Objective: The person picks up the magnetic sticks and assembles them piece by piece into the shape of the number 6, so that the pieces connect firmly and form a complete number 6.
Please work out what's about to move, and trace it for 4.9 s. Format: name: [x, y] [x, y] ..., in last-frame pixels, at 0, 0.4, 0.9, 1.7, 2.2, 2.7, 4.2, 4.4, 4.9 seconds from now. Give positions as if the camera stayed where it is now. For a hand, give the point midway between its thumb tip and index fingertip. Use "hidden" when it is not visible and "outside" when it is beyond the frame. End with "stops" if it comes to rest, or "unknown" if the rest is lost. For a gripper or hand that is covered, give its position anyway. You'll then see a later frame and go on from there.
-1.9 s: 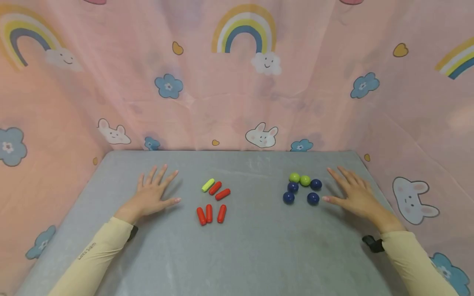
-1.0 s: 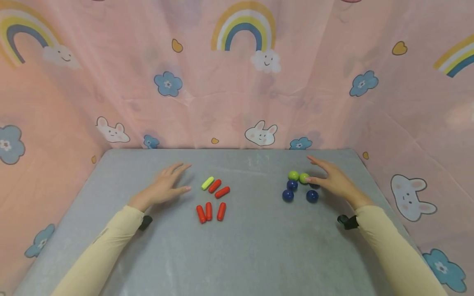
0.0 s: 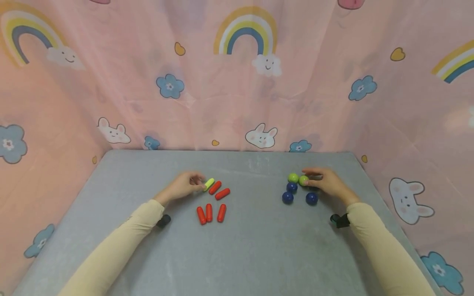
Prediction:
lime green magnetic stick: [209, 184] [209, 184] [209, 183] [215, 179] [232, 185] [247, 201] [262, 222] stops
lime green magnetic ball: [304, 181] [304, 180] [304, 181] [306, 179] [297, 187] [287, 202] [277, 223] stops
left hand: [212, 184] [213, 187] [213, 187] [220, 182] [235, 187] [249, 202] [266, 222] stops
right hand: [309, 175] [308, 178] [308, 178] [310, 177] [302, 184] [292, 202] [283, 221] stops

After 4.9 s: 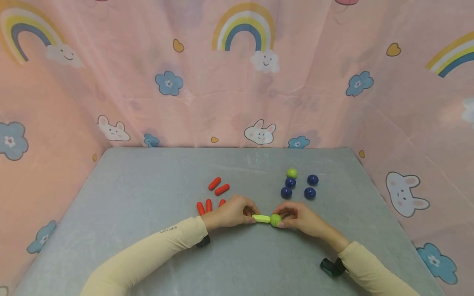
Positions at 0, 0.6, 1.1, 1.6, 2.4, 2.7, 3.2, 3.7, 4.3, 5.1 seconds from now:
lime green magnetic ball: [292, 173] [292, 173] [292, 173] [292, 173] [292, 173] [292, 173] [291, 172] [282, 167] [262, 172] [243, 216]
left hand: [264, 219] [264, 218] [276, 189] [290, 167] [297, 168] [297, 170] [297, 170] [289, 165] [270, 173] [253, 217]

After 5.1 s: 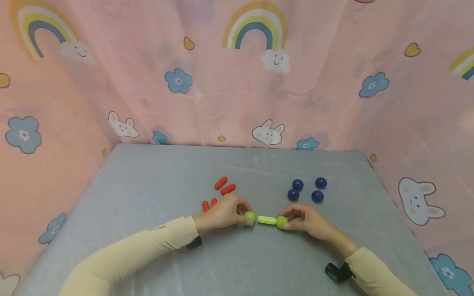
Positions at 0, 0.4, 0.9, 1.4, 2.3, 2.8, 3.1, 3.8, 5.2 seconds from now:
lime green magnetic stick: [267, 220] [267, 220] [267, 221] [267, 220] [266, 218] [261, 212] stops
lime green magnetic ball: [282, 222] [282, 222] [282, 222] [281, 221] [280, 220] [275, 214] stops
left hand: [259, 218] [259, 219] [260, 219] [261, 219] [260, 217] [256, 211] [255, 209] [238, 191] [228, 182]

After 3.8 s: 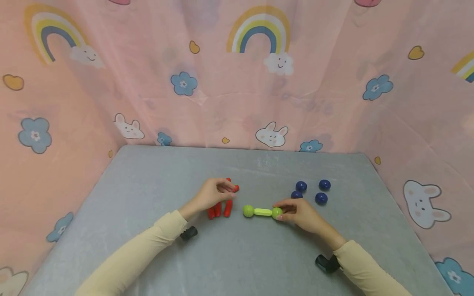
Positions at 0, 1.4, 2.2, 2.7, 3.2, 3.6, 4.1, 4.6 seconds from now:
red magnetic stick: [227, 180] [224, 183] [225, 183] [225, 181] [228, 182] [235, 200] [243, 227] [247, 229]
left hand: [242, 192] [232, 183] [232, 183] [232, 182] [236, 183] [243, 199] [251, 225] [254, 226]

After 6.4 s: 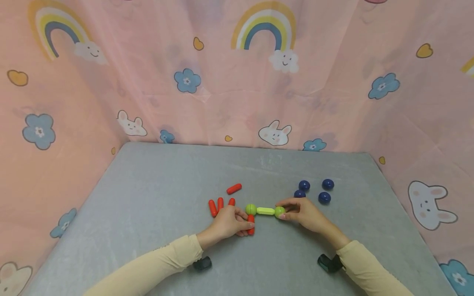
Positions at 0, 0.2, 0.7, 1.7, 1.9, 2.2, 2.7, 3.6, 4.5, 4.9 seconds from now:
lime green magnetic stick: [266, 211] [266, 211] [266, 211] [266, 208] [266, 208] [266, 207] [267, 205] [266, 197] [264, 188] [264, 188]
lime green magnetic ball: [280, 212] [280, 212] [280, 213] [280, 210] [280, 210] [280, 208] [281, 207] [279, 198] [277, 190] [277, 190]
lime green magnetic ball: [251, 210] [251, 210] [251, 210] [251, 207] [252, 206] [252, 205] [252, 204] [252, 196] [251, 188] [251, 188]
red magnetic stick: [251, 225] [251, 225] [251, 225] [251, 222] [252, 221] [252, 221] [253, 218] [253, 210] [252, 201] [251, 200]
dark blue magnetic ball: [300, 194] [300, 194] [300, 194] [300, 194] [300, 196] [300, 196] [299, 196] [299, 197] [265, 217] [258, 217]
left hand: [258, 223] [258, 223] [258, 223] [259, 219] [258, 219] [259, 219] [260, 216] [260, 208] [259, 199] [259, 198]
right hand: [284, 211] [284, 211] [284, 210] [301, 190] [306, 190] [307, 192] [306, 193] [305, 195] [273, 214] [265, 213]

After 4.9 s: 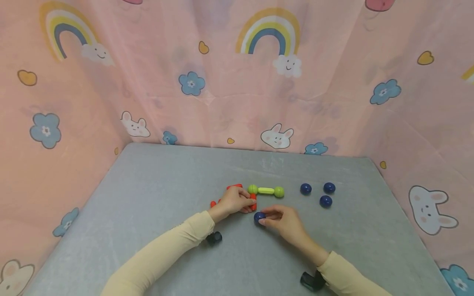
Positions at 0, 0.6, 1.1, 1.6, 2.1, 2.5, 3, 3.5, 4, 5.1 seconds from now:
dark blue magnetic ball: [260, 219] [255, 215] [254, 214] [253, 212] stops
left hand: [261, 200] [261, 199] [261, 197] [261, 196] [260, 195] [261, 195] [260, 194] [255, 189] [236, 184] [238, 194]
right hand: [267, 215] [262, 213] [261, 211] stops

